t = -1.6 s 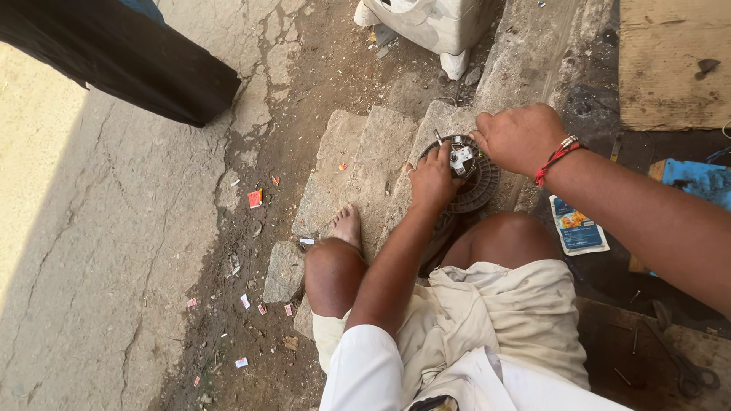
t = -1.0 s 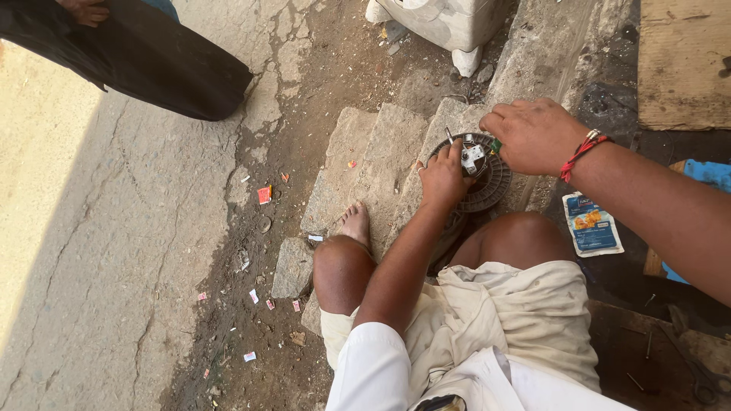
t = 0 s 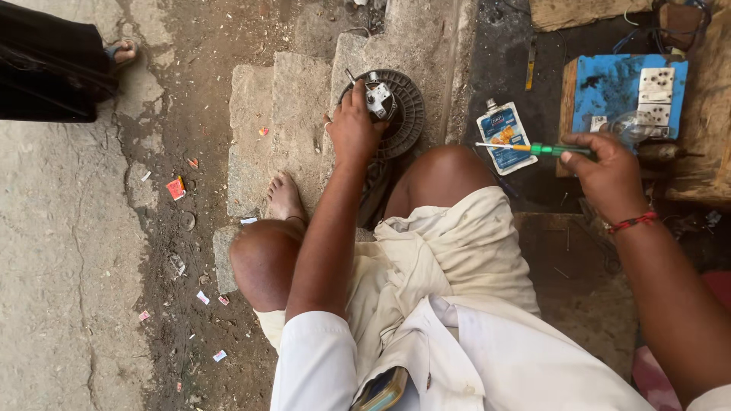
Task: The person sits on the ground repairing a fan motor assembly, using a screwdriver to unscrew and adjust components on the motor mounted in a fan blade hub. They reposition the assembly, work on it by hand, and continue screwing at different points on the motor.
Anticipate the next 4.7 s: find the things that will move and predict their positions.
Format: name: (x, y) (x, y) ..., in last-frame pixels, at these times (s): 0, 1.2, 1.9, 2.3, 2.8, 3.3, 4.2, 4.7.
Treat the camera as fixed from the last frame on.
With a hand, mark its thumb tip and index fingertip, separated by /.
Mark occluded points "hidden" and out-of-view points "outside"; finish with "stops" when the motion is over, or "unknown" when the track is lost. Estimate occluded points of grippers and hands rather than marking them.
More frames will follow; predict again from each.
fan motor with silver cross bracket: (378, 100) (379, 95) (380, 88) (380, 84) (381, 85) (375, 92) (379, 85) (381, 83)
left hand: (384, 129)/(357, 81) (386, 123)/(357, 76) (386, 114)/(360, 69) (388, 112)/(359, 67) (388, 112)/(361, 69) (383, 118)/(357, 72) (387, 115)/(358, 70) (388, 113)/(360, 67)
right hand: (564, 156)/(565, 141) (403, 103)/(409, 94) (392, 90)/(399, 88) (390, 87)/(399, 87) (387, 88)/(397, 83) (393, 92)/(394, 92) (387, 91)/(396, 86) (390, 89)/(398, 87)

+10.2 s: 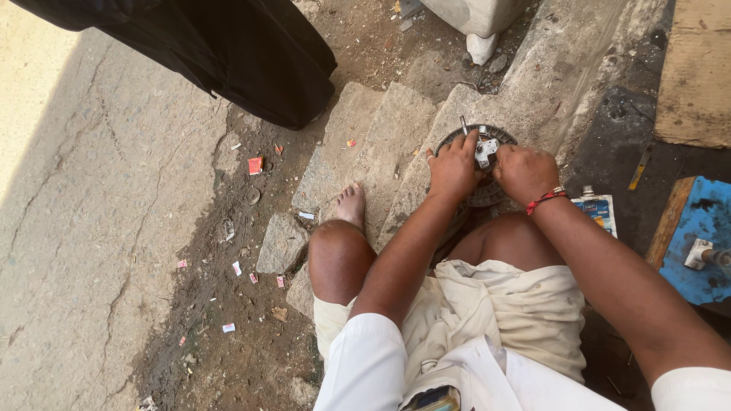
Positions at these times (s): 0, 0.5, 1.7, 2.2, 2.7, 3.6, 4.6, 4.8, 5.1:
long thin motor bolt: hidden hidden hidden (545, 162) (612, 227) (608, 279) (605, 332) stops
left hand: (481, 178)/(472, 130) (480, 179)/(473, 131) (479, 179)/(472, 131) (479, 177)/(470, 129) (470, 172)/(446, 121) (412, 192)/(390, 165) (404, 194)/(394, 171) (406, 195)/(397, 173) (399, 198)/(391, 177)
right hand: (497, 163)/(504, 160) (496, 161)/(506, 159) (493, 155)/(502, 152) (559, 148)/(558, 150) (632, 221)/(628, 224) (610, 271)/(618, 260) (630, 364)/(632, 356) (620, 369)/(622, 360) (602, 385)/(608, 380)

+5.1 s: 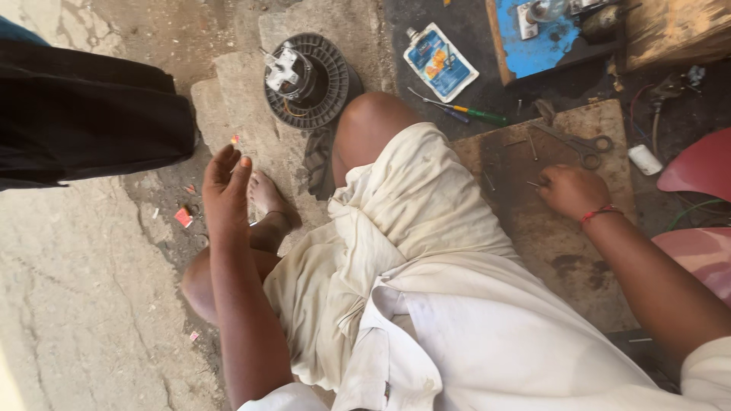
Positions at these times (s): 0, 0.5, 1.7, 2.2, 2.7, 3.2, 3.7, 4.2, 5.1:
long thin steel bolt: (533, 184) (508, 134) (307, 53) (292, 53) (296, 52) (302, 54) stops
left hand: (245, 162)/(231, 148) (256, 140)/(239, 128) (274, 128)/(241, 111) (274, 127)/(241, 112) (275, 127)/(243, 112) (279, 126)/(248, 114) stops
right hand: (544, 188)/(548, 180) (509, 136)/(516, 128) (326, 58)/(325, 50) (304, 68)/(312, 57) (303, 57)/(308, 58) (301, 61)/(306, 59) (293, 62)/(299, 62) (302, 56)/(301, 54) (309, 68)/(311, 61)

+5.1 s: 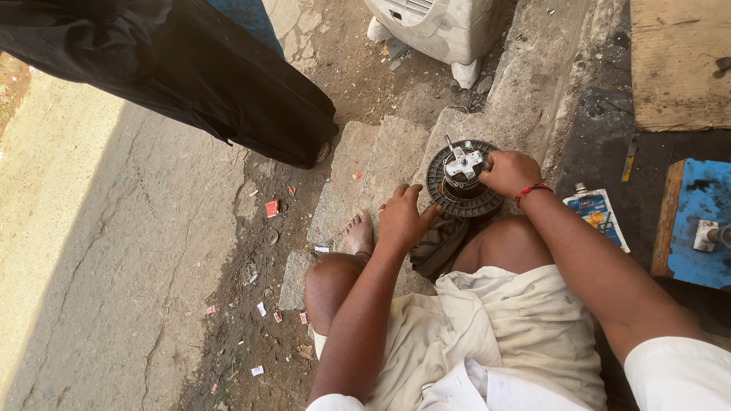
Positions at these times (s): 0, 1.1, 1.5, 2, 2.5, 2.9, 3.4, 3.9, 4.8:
long thin steel bolt: (484, 164) (520, 164) (677, 310) (638, 369) (631, 367) (631, 367) (605, 350) (581, 334) (596, 331)
left hand: (436, 208)/(418, 185) (436, 210)/(415, 188) (429, 223)/(411, 199) (416, 223)/(399, 204) (410, 224)/(394, 206) (406, 226)/(390, 208) (399, 231)/(383, 214) (393, 240)/(376, 224) (399, 237)/(381, 220)
right hand: (481, 174)/(485, 170) (521, 162)/(523, 161) (689, 312)/(691, 313) (643, 365)/(639, 366) (650, 362)/(650, 357) (587, 365)/(598, 363) (583, 357)/(584, 358) (580, 341)/(584, 343) (590, 331)/(598, 330)

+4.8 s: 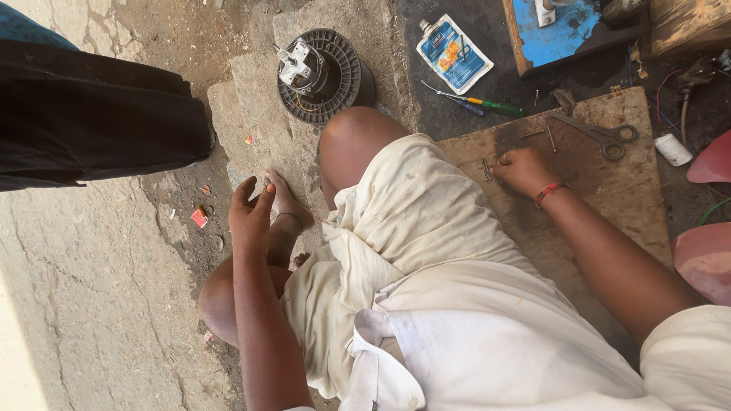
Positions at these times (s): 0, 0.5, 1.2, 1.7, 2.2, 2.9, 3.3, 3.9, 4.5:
long thin steel bolt: (489, 169) (488, 167) (514, 168) (536, 169) stops
long thin steel bolt: (484, 170) (484, 170) (484, 170) (563, 50) (465, 5) (296, 48) (286, 54) (273, 54) (265, 57)
left hand: (271, 187)/(253, 178) (270, 185)/(253, 178) (271, 182)/(251, 173) (272, 166)/(253, 158) (260, 142)/(246, 129) (279, 123)/(245, 109) (280, 123)/(248, 109) (282, 119)/(247, 104) (285, 116)/(250, 102)
right hand: (490, 171)/(498, 166) (483, 172)/(494, 166) (493, 169)/(505, 164) (589, 62)/(590, 60) (513, 30)/(505, 19) (340, 45)/(334, 40) (335, 49)/(332, 43) (327, 56)/(328, 50) (330, 57)/(326, 53)

